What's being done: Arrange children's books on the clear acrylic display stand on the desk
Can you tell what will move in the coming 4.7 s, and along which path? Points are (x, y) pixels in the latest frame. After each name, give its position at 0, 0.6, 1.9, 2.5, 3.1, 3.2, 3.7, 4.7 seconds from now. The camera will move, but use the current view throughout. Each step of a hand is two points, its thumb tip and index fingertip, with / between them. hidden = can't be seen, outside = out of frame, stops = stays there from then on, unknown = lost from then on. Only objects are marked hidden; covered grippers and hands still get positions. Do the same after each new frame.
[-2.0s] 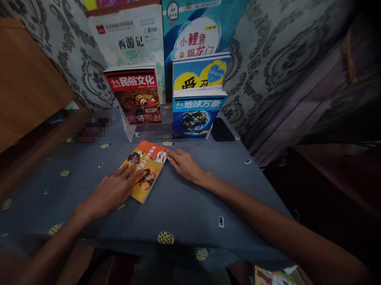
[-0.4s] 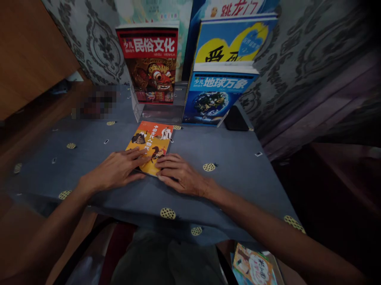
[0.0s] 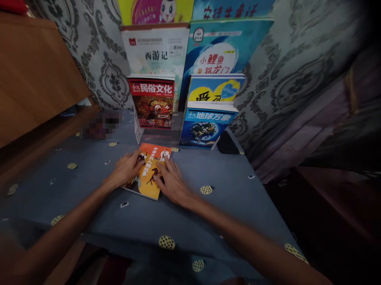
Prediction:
orange book with Chinese historical figures: (148, 169) (152, 171) (165, 172) (163, 171) (167, 167) (166, 169) (153, 151) (148, 95)
left hand: (143, 161)/(142, 154) (145, 155)/(143, 153) (154, 171)/(158, 161) (153, 168)/(155, 158) (145, 158)/(153, 160) (144, 160)/(153, 160) (133, 148)/(136, 147) (129, 91)/(127, 76)
right hand: (155, 178)/(155, 164) (160, 170)/(162, 153) (183, 182)/(181, 170) (181, 178)/(177, 167) (188, 173)/(186, 160) (186, 173)/(184, 163) (174, 147)/(174, 154) (169, 98)/(168, 101)

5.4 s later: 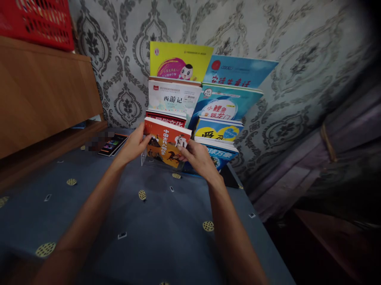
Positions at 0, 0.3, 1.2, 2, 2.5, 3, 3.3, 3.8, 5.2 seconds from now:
orange book with Chinese historical figures: (166, 142) (166, 143) (164, 143) (162, 146) (160, 149) stops
left hand: (151, 135)/(153, 128) (150, 135)/(149, 133) (147, 134)/(146, 133) (147, 139)/(147, 136) (146, 142)/(147, 141) (145, 142)/(147, 141) (146, 142)/(147, 141) (146, 142)/(147, 141) (149, 141)/(146, 130)
right hand: (178, 147)/(176, 145) (178, 146)/(176, 145) (180, 146)/(177, 140) (177, 148)/(174, 144) (175, 151)/(173, 149) (175, 150)/(178, 141) (176, 151)/(174, 142) (177, 150)/(174, 143) (175, 147)/(178, 137)

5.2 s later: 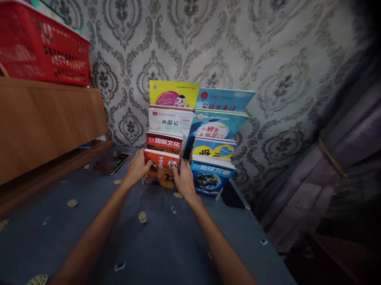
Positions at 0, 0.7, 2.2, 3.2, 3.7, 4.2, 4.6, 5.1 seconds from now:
left hand: (149, 160)/(147, 149) (148, 155)/(146, 155) (148, 154)/(148, 145) (147, 160)/(145, 148) (138, 166)/(136, 154) (115, 174)/(108, 168) (115, 173)/(111, 169) (113, 174)/(110, 172)
right hand: (174, 165)/(177, 156) (174, 167)/(181, 155) (175, 166)/(178, 153) (175, 175)/(181, 161) (176, 191)/(176, 178) (162, 208)/(155, 204) (162, 211)/(155, 209) (162, 210)/(156, 210)

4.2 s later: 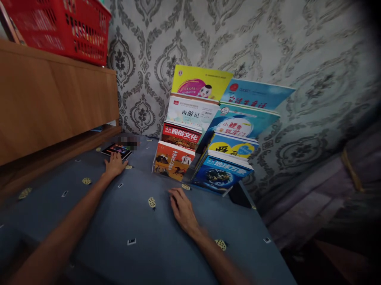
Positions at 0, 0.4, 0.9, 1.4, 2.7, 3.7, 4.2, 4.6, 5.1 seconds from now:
left hand: (126, 160)/(119, 153) (126, 159)/(121, 155) (124, 159)/(121, 157) (123, 158)/(121, 156) (136, 149)/(140, 146) (163, 137)/(166, 130) (164, 137)/(167, 130) (163, 138)/(166, 131) (127, 141)/(125, 135)
right hand: (172, 197)/(166, 192) (173, 200)/(165, 197) (172, 199)/(167, 198) (170, 199)/(165, 197) (182, 182)/(183, 173) unknown

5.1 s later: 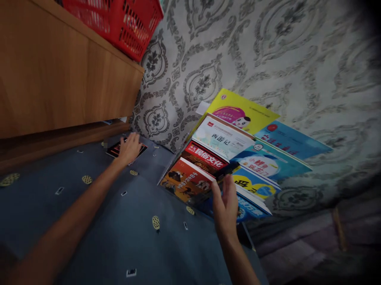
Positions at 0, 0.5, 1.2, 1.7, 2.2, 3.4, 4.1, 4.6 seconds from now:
black animal book with lion cover: (127, 149) (123, 151) (122, 161) (127, 187) (148, 211) (214, 277) stops
left hand: (141, 144)/(139, 136) (124, 149)/(114, 147) (123, 163)/(117, 156) (125, 173)/(122, 166) (138, 196)/(135, 185) (197, 249)/(201, 244) (196, 237)/(199, 227) (189, 223)/(195, 215)
right hand: (213, 182)/(225, 172) (163, 230)/(169, 209) (167, 228)/(165, 214) (171, 230)/(167, 216) (174, 235)/(169, 221) (201, 262)/(197, 237) (227, 272)/(219, 254) (190, 254)/(182, 240)

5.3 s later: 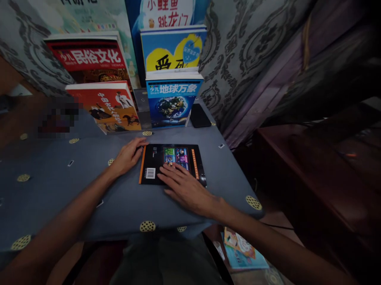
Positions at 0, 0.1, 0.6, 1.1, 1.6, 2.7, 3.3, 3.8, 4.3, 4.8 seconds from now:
black animal book with lion cover: (171, 165) (171, 165) (171, 165) (175, 160) (180, 151) (170, 165) stops
left hand: (142, 148)/(147, 140) (142, 149)/(148, 141) (163, 170)/(163, 155) (171, 182)/(176, 166) (161, 161)/(162, 165) (149, 157)/(151, 149) (147, 159)/(152, 150) (157, 156)/(162, 147) (186, 174)/(194, 169) (164, 167)/(171, 155)
right hand: (163, 191)/(155, 177) (170, 186)/(163, 172) (187, 161)/(179, 150) (187, 150)/(182, 143) (212, 135)/(193, 142) (180, 148)/(184, 154) (145, 158)/(141, 144) (176, 130)/(167, 135) (177, 130)/(167, 134) (175, 132)/(167, 136)

